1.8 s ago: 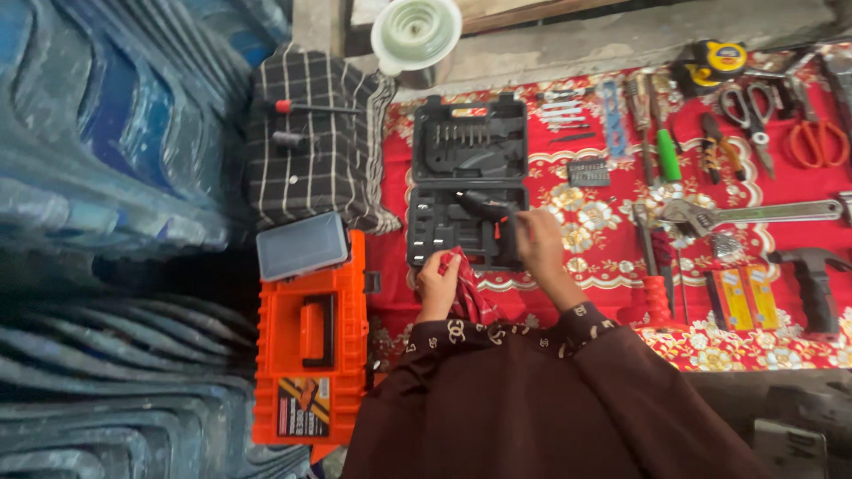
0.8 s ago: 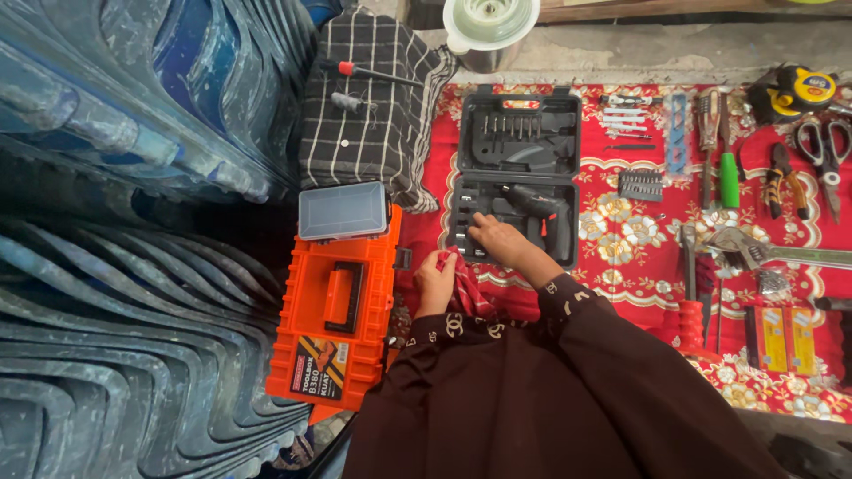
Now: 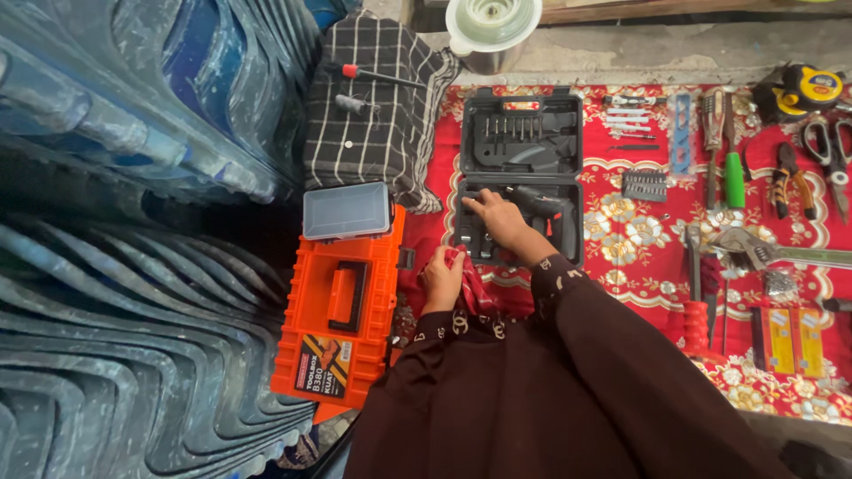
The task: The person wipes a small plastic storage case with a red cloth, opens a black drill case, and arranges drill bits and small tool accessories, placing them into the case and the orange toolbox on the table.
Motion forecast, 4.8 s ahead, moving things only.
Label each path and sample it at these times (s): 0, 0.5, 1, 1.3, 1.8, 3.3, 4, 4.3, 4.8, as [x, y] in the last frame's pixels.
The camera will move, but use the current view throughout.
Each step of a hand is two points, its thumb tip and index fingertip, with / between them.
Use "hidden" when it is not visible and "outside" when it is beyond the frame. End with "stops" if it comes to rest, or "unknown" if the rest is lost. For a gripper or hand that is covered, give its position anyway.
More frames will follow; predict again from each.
red cloth: [469, 282] [469, 283] [467, 283] [469, 275] [496, 274] [502, 281] [499, 279] [482, 279] [476, 283]
small chrome socket: [468, 195] [465, 194] [462, 198] [471, 234] [497, 243] [670, 224] [675, 224] [674, 221] [672, 216]
left hand: [462, 254]/[451, 250] [461, 253]/[450, 250] [459, 253]/[448, 250] [459, 244]/[450, 239] [488, 242]/[482, 239] [502, 247]/[494, 243] [496, 244]/[492, 242] [467, 245]/[462, 242] [464, 249]/[457, 248]
right hand: [486, 216]/[463, 198] [476, 212]/[466, 204] [478, 206]/[469, 197] [475, 233]/[470, 230] [498, 249]/[494, 248] [663, 229]/[683, 225] [667, 230]/[696, 222] [593, 226]/[597, 217] [490, 242]/[492, 234]

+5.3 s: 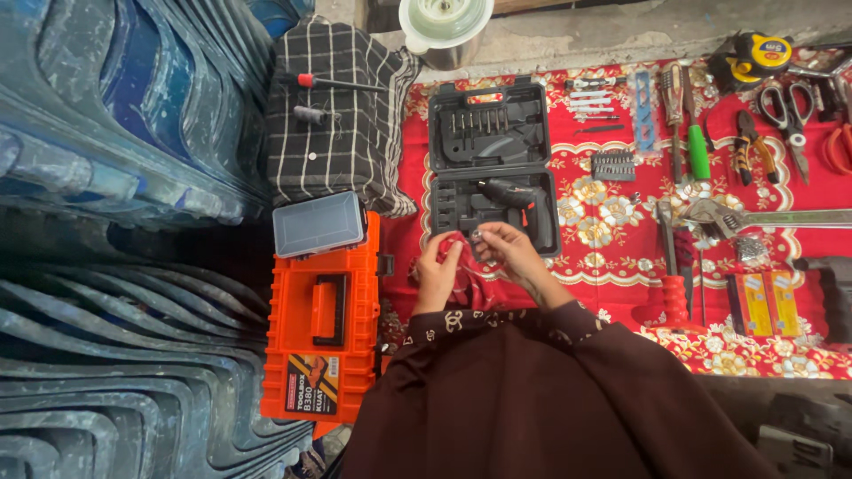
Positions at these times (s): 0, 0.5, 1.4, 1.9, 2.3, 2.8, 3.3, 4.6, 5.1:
red cloth: [466, 277] [476, 278] [477, 283] [477, 281] [478, 283] [475, 279] [449, 286] [460, 286] [460, 282]
small chrome socket: [475, 237] [485, 247] [629, 208] [630, 202] stops
left hand: [457, 244]/[453, 233] [470, 241]/[466, 239] [471, 247]/[466, 244] [472, 249]/[466, 243] [472, 249]/[465, 243] [466, 246]/[459, 240] [422, 254]/[417, 251] [444, 252]/[434, 248] [445, 252]/[436, 248]
right hand: [486, 235]/[481, 231] [493, 250]/[489, 241] [615, 210]/[628, 204] [620, 203]/[631, 198] [621, 203]/[633, 196] [554, 208]/[558, 199] [470, 260]/[458, 251] [457, 264]/[463, 258] [467, 261]/[465, 256]

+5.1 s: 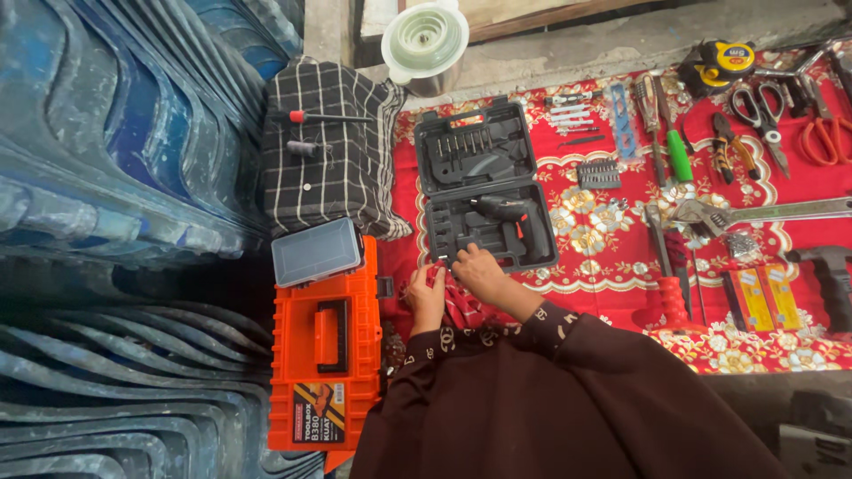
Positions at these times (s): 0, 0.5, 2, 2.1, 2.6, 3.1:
red cloth: [459, 298] [467, 299] [496, 299] stops
small chrome socket: hidden [457, 261] [619, 214] stops
left hand: [442, 269]/[433, 266] [449, 267]/[443, 261] [495, 262]/[488, 257] stops
right hand: [464, 277]/[462, 272] [461, 261]/[457, 260] [609, 216]/[620, 215] stops

